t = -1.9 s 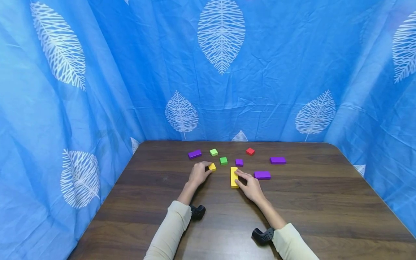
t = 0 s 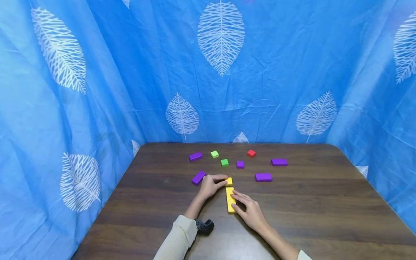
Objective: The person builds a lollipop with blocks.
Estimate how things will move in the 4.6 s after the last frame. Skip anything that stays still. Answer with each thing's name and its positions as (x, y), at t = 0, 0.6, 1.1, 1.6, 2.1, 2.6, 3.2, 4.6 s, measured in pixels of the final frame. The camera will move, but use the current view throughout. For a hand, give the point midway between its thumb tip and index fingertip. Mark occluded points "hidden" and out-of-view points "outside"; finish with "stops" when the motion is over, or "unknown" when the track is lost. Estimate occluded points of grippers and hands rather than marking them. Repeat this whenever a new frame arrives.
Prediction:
purple rectangular block: (199, 178) (199, 178) (199, 178) (199, 178) (199, 178) (199, 178) (198, 177) (228, 175)
left hand: (229, 180) (230, 182) (231, 183) (231, 183) (231, 183) (225, 176) (201, 175) (228, 176)

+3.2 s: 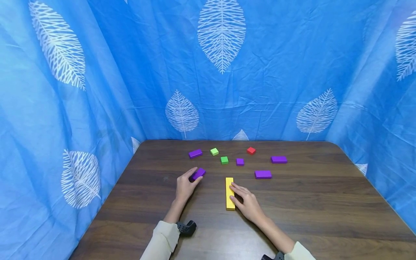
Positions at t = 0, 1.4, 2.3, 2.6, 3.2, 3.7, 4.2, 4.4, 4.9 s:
purple rectangular block: (198, 175) (228, 173) stops
left hand: (201, 172) (228, 173) (227, 174) (227, 175) (227, 174) (227, 174) (227, 174) (225, 169) (222, 157)

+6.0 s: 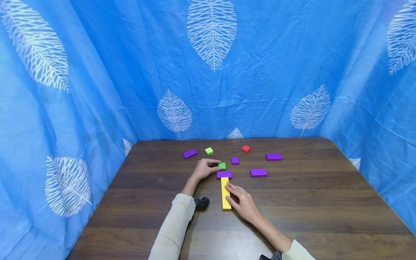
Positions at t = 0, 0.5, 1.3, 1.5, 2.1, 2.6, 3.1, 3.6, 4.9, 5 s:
light green square block: (209, 151) (209, 151) (209, 151) (209, 151) (209, 151) (209, 151) (209, 151) (209, 151) (217, 166) (218, 166)

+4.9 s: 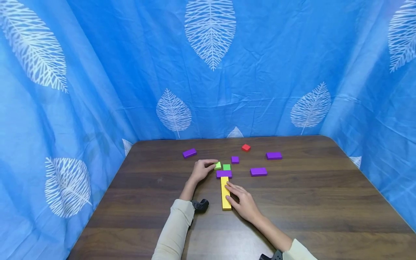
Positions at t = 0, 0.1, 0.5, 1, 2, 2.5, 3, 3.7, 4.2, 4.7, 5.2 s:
purple rectangular block: (189, 153) (189, 153) (189, 153) (189, 153) (189, 153) (189, 153) (190, 153) (195, 149) (206, 159) (208, 167) (208, 168)

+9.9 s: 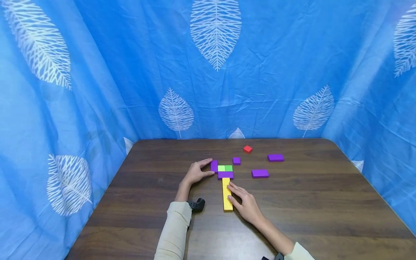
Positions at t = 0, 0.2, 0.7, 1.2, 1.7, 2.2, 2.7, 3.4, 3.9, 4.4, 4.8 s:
small purple square block: (237, 161) (237, 161) (237, 161) (237, 161) (236, 161) (236, 161) (226, 160) (222, 162) stops

